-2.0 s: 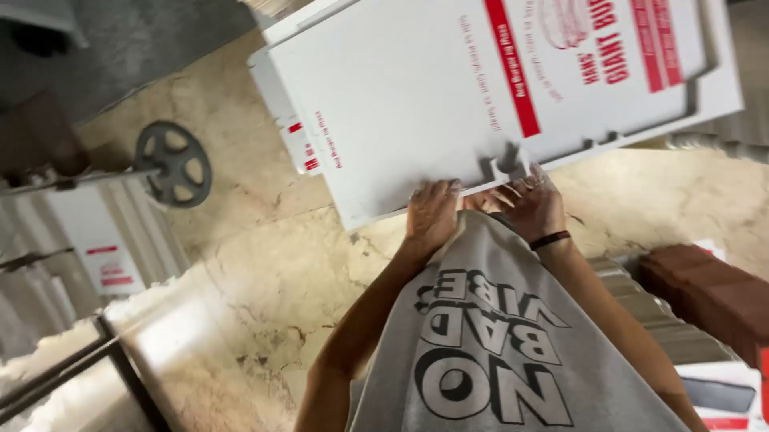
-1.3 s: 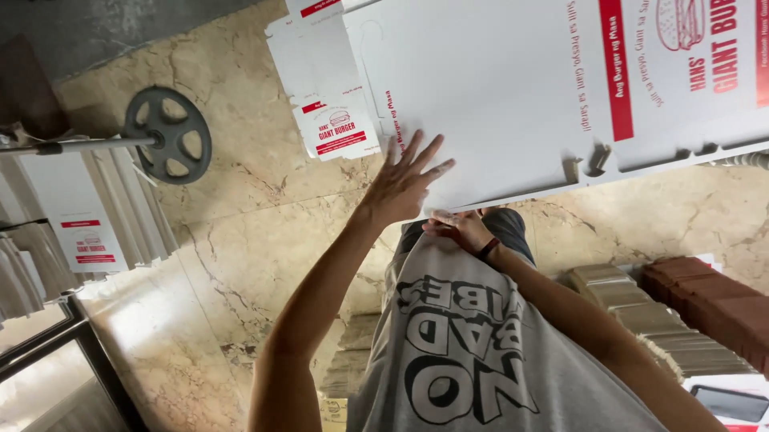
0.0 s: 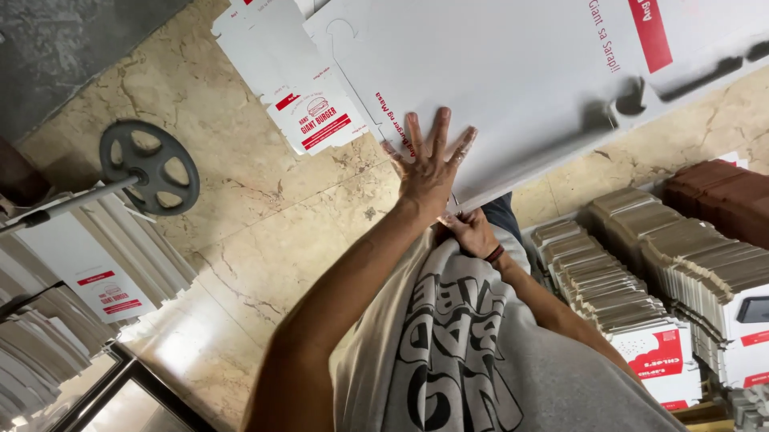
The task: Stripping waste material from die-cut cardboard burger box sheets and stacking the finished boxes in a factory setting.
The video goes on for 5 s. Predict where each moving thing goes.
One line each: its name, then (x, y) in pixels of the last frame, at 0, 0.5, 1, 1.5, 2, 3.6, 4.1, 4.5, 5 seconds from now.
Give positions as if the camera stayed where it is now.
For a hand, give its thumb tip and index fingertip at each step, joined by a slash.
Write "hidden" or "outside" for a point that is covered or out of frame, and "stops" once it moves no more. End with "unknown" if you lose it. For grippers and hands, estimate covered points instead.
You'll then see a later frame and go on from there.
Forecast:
bunch of printed burger box sheets: (559, 72) (607, 12) (600, 15) (658, 61) outside (389, 118) (341, 162) (257, 211) (481, 309)
left hand: (419, 178)/(470, 130) (497, 48)/outside outside (738, 20)/(699, 18) (674, 275)/outside unknown
right hand: (446, 219)/(448, 213) (486, 201)/(468, 200) (564, 149)/(551, 148) (555, 161)/(545, 151) (532, 202)/(530, 216) (501, 194)/(491, 204) (496, 167)/(480, 143) (424, 188)/(420, 188) (570, 165)/(559, 170)

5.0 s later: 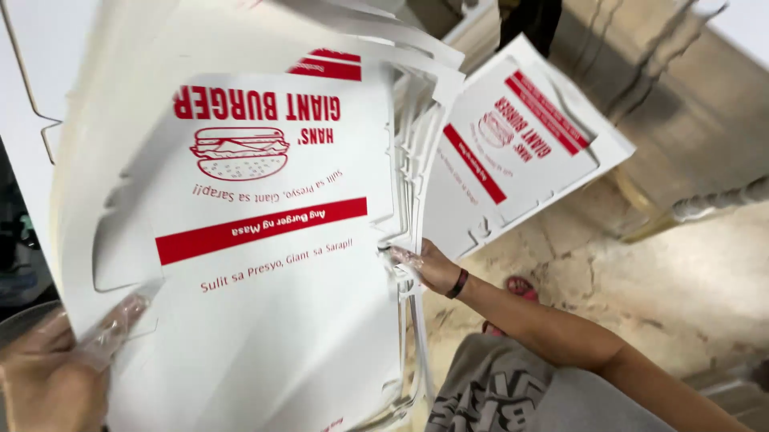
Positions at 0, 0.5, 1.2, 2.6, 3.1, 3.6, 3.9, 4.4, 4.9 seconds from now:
bunch of printed burger box sheets: (258, 252) (269, 201) (466, 184) (417, 197) (445, 209) (428, 203) (435, 208) (411, 194) (414, 196)
left hand: (137, 309)/(121, 286) (229, 301)/(213, 295) (456, 286)/(462, 285) (320, 232)/(309, 225) (315, 253)/(292, 254) (319, 212)/(306, 195) (326, 212)/(322, 213) (303, 209)/(301, 193) (307, 208)/(308, 201)
right hand: (392, 256)/(392, 261) (344, 132)/(340, 110) (397, 136)/(395, 124) (449, 114)/(443, 102) (461, 108)/(452, 102) (474, 110)/(464, 99) (472, 117)/(473, 111) (454, 112)/(453, 105) (465, 104)/(464, 100)

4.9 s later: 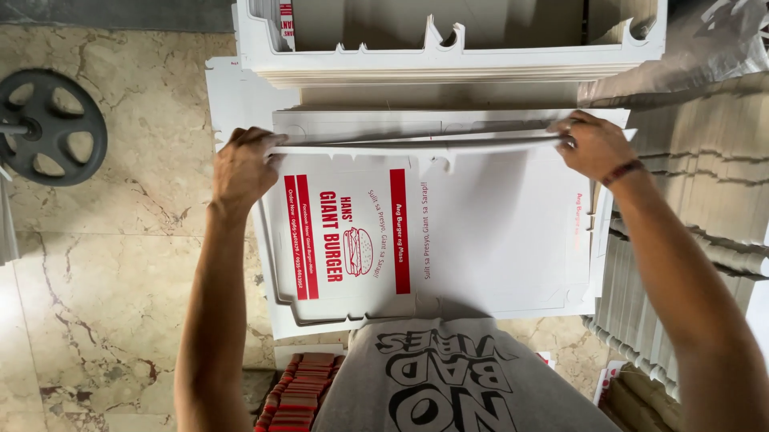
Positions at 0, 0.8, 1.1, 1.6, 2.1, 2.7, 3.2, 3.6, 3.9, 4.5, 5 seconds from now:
bunch of printed burger box sheets: (433, 230) (432, 224) (437, 225) (469, 234) (453, 230) (451, 236) (440, 233) (448, 231) (440, 233) (454, 233) (447, 235)
left hand: (277, 158)/(283, 146) (290, 150)/(283, 136) (290, 151)/(290, 134) (374, 188)/(364, 140) (610, 264)/(619, 265) (589, 279)/(604, 227) (569, 279)/(588, 234) (590, 320)/(598, 269) (575, 316)/(594, 270) (579, 310)/(599, 263) (556, 307)/(589, 271)
right hand: (553, 145)/(554, 133) (604, 152)/(621, 134) (599, 306)/(591, 297) (606, 306)/(594, 304) (592, 308)/(590, 299) (599, 232)/(597, 238) (609, 258)/(608, 259) (603, 312)/(598, 314) (594, 311)/(561, 322) (587, 315)/(570, 329) (582, 309)/(564, 324)

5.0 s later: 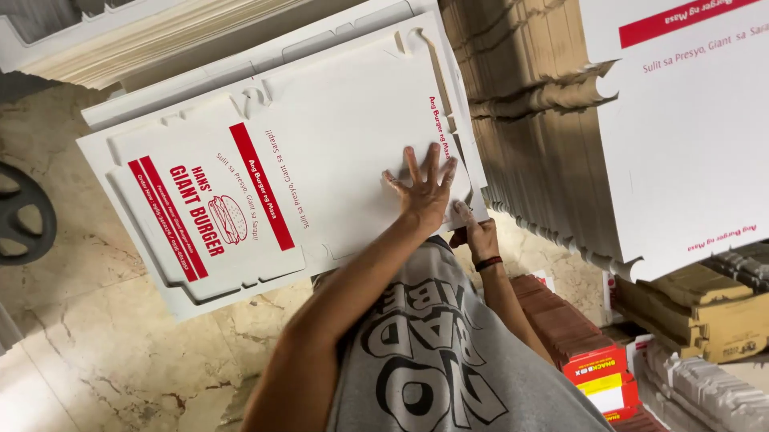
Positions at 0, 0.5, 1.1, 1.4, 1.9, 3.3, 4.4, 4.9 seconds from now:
bunch of printed burger box sheets: (294, 174) (299, 175) (319, 167) (323, 162) (338, 177) (349, 168) (322, 184) (328, 180)
left hand: (432, 209)/(451, 163) (433, 198)/(449, 171) (368, 215)/(386, 193) (311, 252)/(326, 204) (316, 249)/(341, 202) (177, 201)/(170, 185) (177, 269)/(180, 267) (183, 277)/(189, 275)
right hand: (460, 204)/(452, 225) (447, 202)/(444, 225) (489, 219)/(461, 226) (369, 254)/(366, 263) (330, 251)/(334, 273) (336, 270)/(338, 277) (466, 125)/(471, 128) (462, 121)/(477, 119)

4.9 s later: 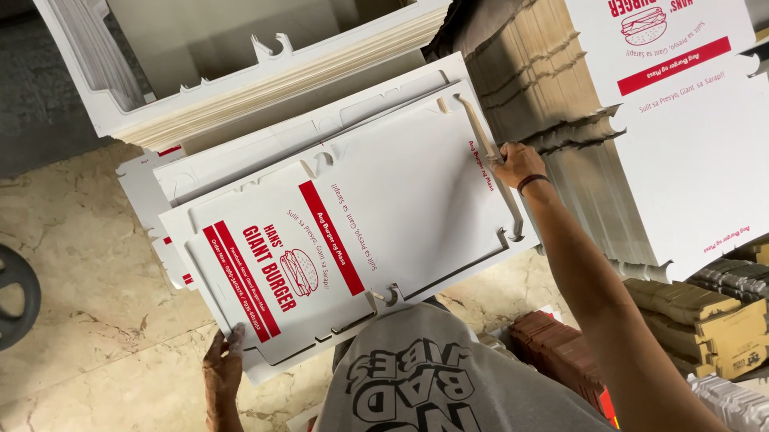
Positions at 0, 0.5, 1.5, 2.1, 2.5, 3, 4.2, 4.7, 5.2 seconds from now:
bunch of printed burger box sheets: (358, 226) (356, 230) (408, 139) stops
white cardboard waste frame bundle: (358, 226) (350, 232) (374, 223) (347, 183) (310, 78) outside outside (255, 7) outside
left hand: (240, 328)/(241, 328) (236, 331)/(238, 328) (208, 337)/(197, 335) outside outside outside (173, 161)/(164, 119) outside outside
right hand: (491, 161)/(502, 159) (495, 162)/(506, 147) (504, 151)/(523, 139) (529, 23)/(542, 41) outside outside (401, 31)/(396, 22) (409, 48)/(402, 35) (406, 46)/(402, 35)

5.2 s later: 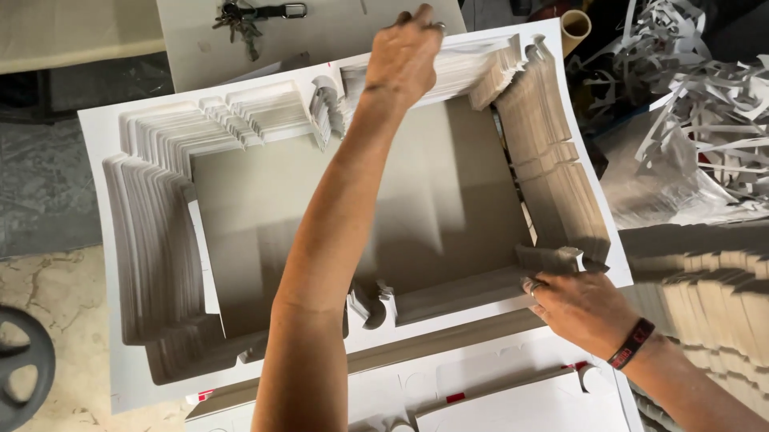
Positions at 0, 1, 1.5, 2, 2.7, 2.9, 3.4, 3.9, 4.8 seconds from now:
bunch of printed burger box sheets: (517, 410) (517, 410) (517, 410) (517, 410) (517, 410) (517, 410) (517, 410) (517, 410) outside
white cardboard waste frame bundle: (354, 204) (350, 197) (352, 199) (352, 203) (344, 198) (342, 199) (367, 198) (377, 205) (353, 258)
left hand: (408, 54)/(431, 45) (478, 62)/(475, 39) (474, 45)/(459, 40) unknown
right hand: (536, 305)/(532, 290) (539, 299)/(540, 302) (545, 296)/(544, 305) (542, 301)/(542, 304) (546, 302)/(543, 305) (545, 307)/(535, 291) (540, 307)/(539, 298) (528, 301)/(522, 281) outside

